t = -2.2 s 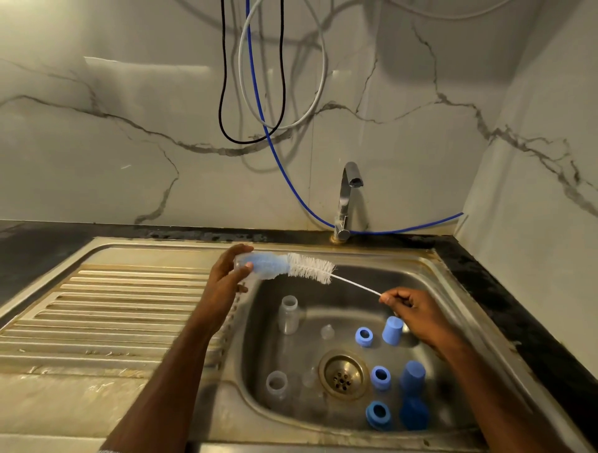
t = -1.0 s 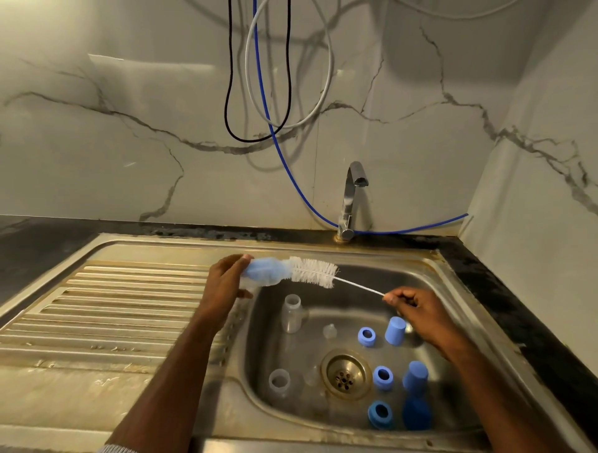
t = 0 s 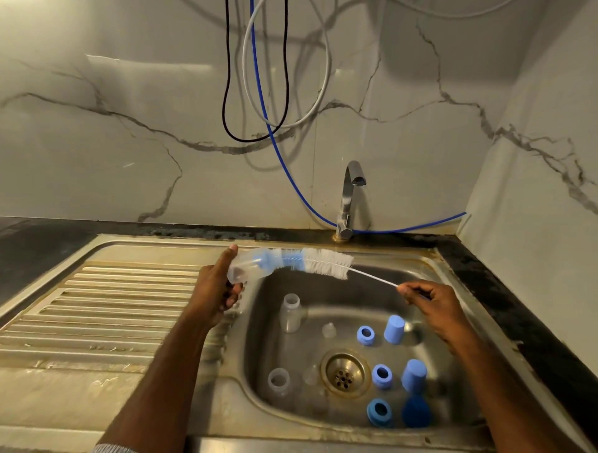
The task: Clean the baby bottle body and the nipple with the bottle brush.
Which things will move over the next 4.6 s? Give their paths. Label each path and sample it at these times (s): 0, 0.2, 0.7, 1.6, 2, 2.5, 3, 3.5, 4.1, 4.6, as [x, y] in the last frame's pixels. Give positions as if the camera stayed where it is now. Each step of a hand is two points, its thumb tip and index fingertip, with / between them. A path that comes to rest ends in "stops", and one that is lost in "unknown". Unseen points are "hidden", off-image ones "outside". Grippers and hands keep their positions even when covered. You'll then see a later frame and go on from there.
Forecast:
blue and white bottle brush: [333, 263] [325, 265] [318, 265] [313, 269] [321, 272] [315, 261] [300, 244] [297, 241] [300, 253] [303, 252]
clear baby bottle body: [254, 265] [262, 268] [265, 267] [261, 262] [241, 258] [253, 255] [272, 264] [280, 267] [265, 258] [269, 261]
left hand: [233, 247]/[248, 274] [241, 250]/[253, 275] [248, 253]/[259, 270] [253, 276]/[249, 250] [230, 259]/[227, 244] [253, 262]/[237, 256] [271, 265]/[264, 261] [280, 270]/[273, 261] [262, 261]/[260, 261] [265, 264]/[264, 265]
right hand: [398, 290]/[397, 285] [394, 291]/[392, 287] [383, 296]/[381, 293] [377, 297]/[383, 318] [387, 299]/[395, 319] [373, 304]/[376, 315] [354, 297]/[358, 317] [348, 292]/[356, 313] [355, 299]/[367, 319] [357, 300]/[367, 320]

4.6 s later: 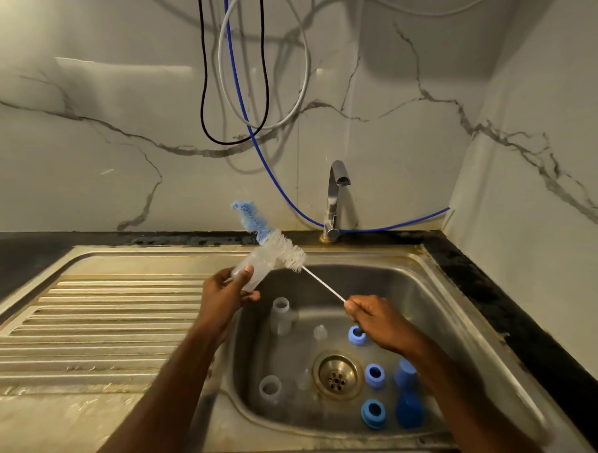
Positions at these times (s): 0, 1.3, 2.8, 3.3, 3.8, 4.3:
clear baby bottle body: [255, 266] [260, 273] [260, 277] [272, 279] [262, 272] [268, 270]
left hand: [251, 269]/[250, 270] [261, 270]/[256, 271] [259, 265]/[261, 270] [269, 271]/[277, 276] [252, 266]/[267, 272] [252, 263]/[283, 276]
right hand: [346, 301]/[357, 321] [340, 303]/[350, 325] [338, 301]/[345, 320] [344, 291]/[352, 311] [358, 290]/[366, 311] [349, 291]/[356, 311]

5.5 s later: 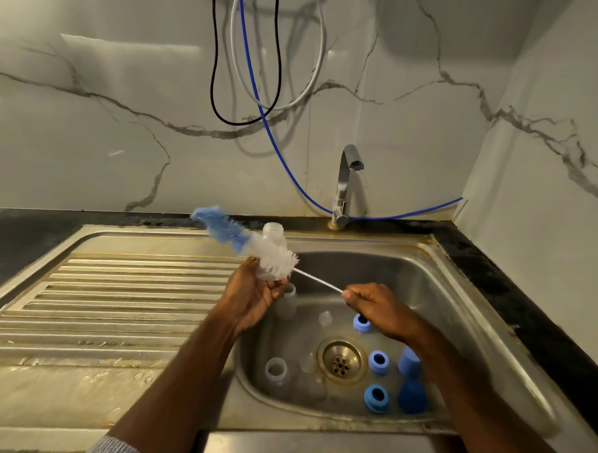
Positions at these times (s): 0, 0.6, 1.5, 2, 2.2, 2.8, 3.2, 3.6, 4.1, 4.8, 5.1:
blue and white bottle brush: [276, 259] [287, 241] [301, 228] [282, 245] [293, 228] [295, 236] [281, 238] [289, 231] [275, 241] [291, 232] [285, 236]
clear baby bottle body: [273, 250] [278, 260] [282, 255] [276, 263] [280, 261] [272, 254] [261, 247] [269, 246] [264, 247] [266, 243] [266, 248]
left hand: [260, 254]/[281, 255] [266, 248]/[286, 256] [259, 253]/[290, 264] [264, 247]/[282, 253] [270, 253]/[293, 262] [259, 247]/[277, 247] [250, 243]/[263, 241] [255, 244]/[269, 243] [250, 242]/[266, 240] [250, 240]/[267, 241] [258, 245]/[269, 246]
right hand: [343, 289]/[355, 311] [344, 286]/[356, 308] [350, 278]/[357, 300] [341, 290]/[351, 314] [342, 283]/[349, 306] [346, 286]/[355, 309] [340, 282]/[349, 300] [342, 278]/[345, 296] [334, 282]/[341, 303] [345, 279]/[346, 296] [339, 279]/[346, 299]

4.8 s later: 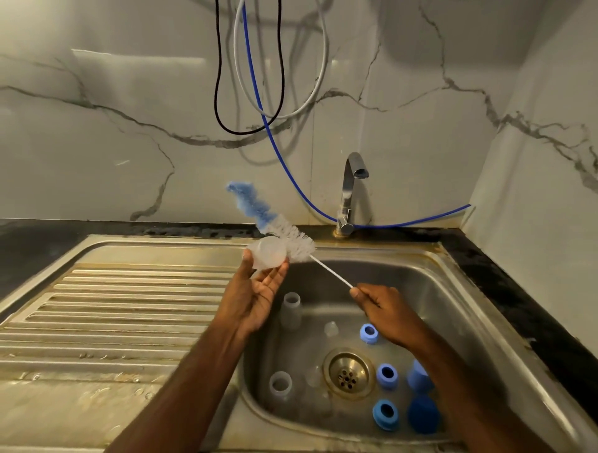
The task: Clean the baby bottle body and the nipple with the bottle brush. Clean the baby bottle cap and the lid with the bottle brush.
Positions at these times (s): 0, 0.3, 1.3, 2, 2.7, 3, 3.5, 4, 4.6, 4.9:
blue and white bottle brush: [295, 242] [289, 246] [328, 253] [329, 256] [325, 253] [333, 242] [315, 232] [300, 244] stops
clear baby bottle body: [269, 253] [269, 258] [301, 320] [295, 331] [289, 343] stops
clear bottle nipple: [313, 375] [313, 375] [313, 375] [313, 375] [326, 340] [332, 324] [310, 269] [298, 261] stops
left hand: [254, 250]/[271, 251] [261, 255]/[272, 255] [301, 354]/[305, 306] [284, 355]/[296, 311] [311, 368]/[325, 360] [334, 321]/[336, 319] [307, 275]/[305, 263] [292, 256]/[302, 261] [295, 262]/[300, 268] [296, 262]/[298, 261]
right hand: [350, 289]/[352, 308] [345, 290]/[352, 311] [377, 299]/[381, 317] [378, 299]/[382, 317] [373, 296]/[377, 315] [378, 290]/[381, 309] [361, 286]/[360, 309] [352, 295]/[362, 320] [342, 303]/[354, 328] [339, 302]/[354, 329]

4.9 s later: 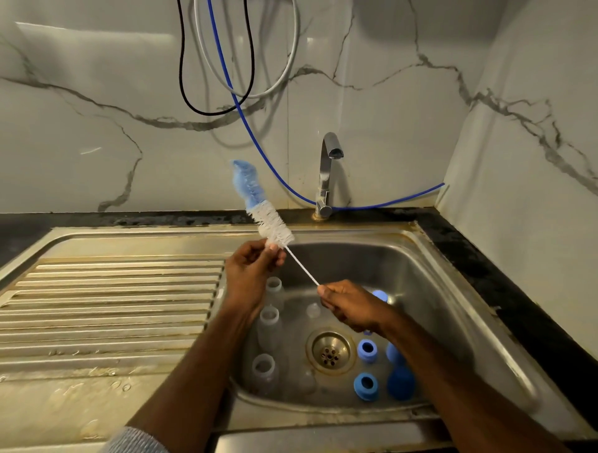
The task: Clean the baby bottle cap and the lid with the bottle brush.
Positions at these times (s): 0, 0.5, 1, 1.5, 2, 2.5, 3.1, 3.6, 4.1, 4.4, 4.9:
blue and white bottle brush: [275, 229] [273, 232] [277, 231] [276, 231] [275, 235] [274, 234] [279, 230] [276, 228] [272, 234] [286, 221] [280, 235]
clear bottle nipple: [277, 245] [277, 249] [276, 246] [276, 246] [276, 250] [267, 249] [275, 246] [284, 249] [284, 253] [269, 245] [260, 243]
left hand: [273, 245]/[276, 244] [273, 245]/[280, 247] [274, 243]/[284, 250] [272, 242]/[287, 250] [271, 246]/[285, 254] [261, 245]/[266, 241] [274, 252]/[271, 252] [282, 257]/[279, 252] [292, 257]/[289, 246] [268, 248]/[266, 245] [262, 247]/[262, 242]
right hand: [318, 284]/[333, 308] [322, 283]/[335, 307] [327, 281]/[342, 303] [331, 279]/[346, 301] [332, 277]/[345, 301] [330, 277]/[343, 302] [330, 278]/[343, 302] [327, 277]/[340, 300] [329, 277]/[345, 300] [338, 271]/[352, 294] [337, 278]/[351, 301]

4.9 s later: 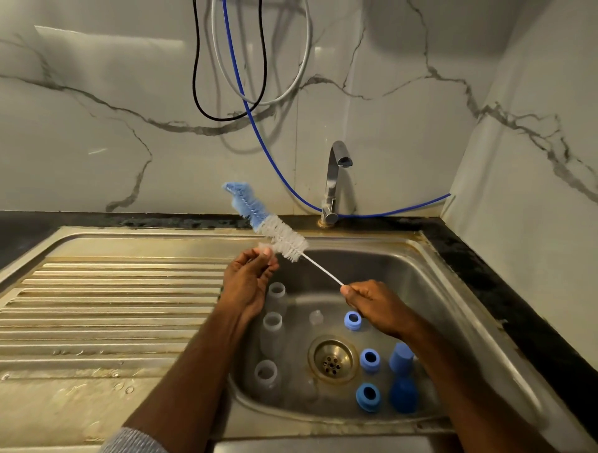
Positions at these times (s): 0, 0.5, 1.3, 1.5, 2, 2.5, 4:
blue and white bottle brush: [287, 241] [280, 234] [314, 221] [330, 220] [334, 221] [327, 227] [327, 235]
clear bottle nipple: [267, 248] [283, 254] [296, 278] [307, 291] [313, 339] hidden hidden
left hand: [269, 252]/[269, 247] [279, 250]/[288, 252] [304, 277]/[303, 270] [314, 296]/[309, 288] [311, 340]/[317, 330] [300, 352]/[311, 345] [305, 340]/[315, 337]
right hand: [342, 286]/[356, 309] [331, 285]/[343, 310] [357, 273]/[365, 296] [368, 271]/[376, 293] [371, 270]/[377, 292] [367, 274]/[375, 296] [368, 277]/[376, 299]

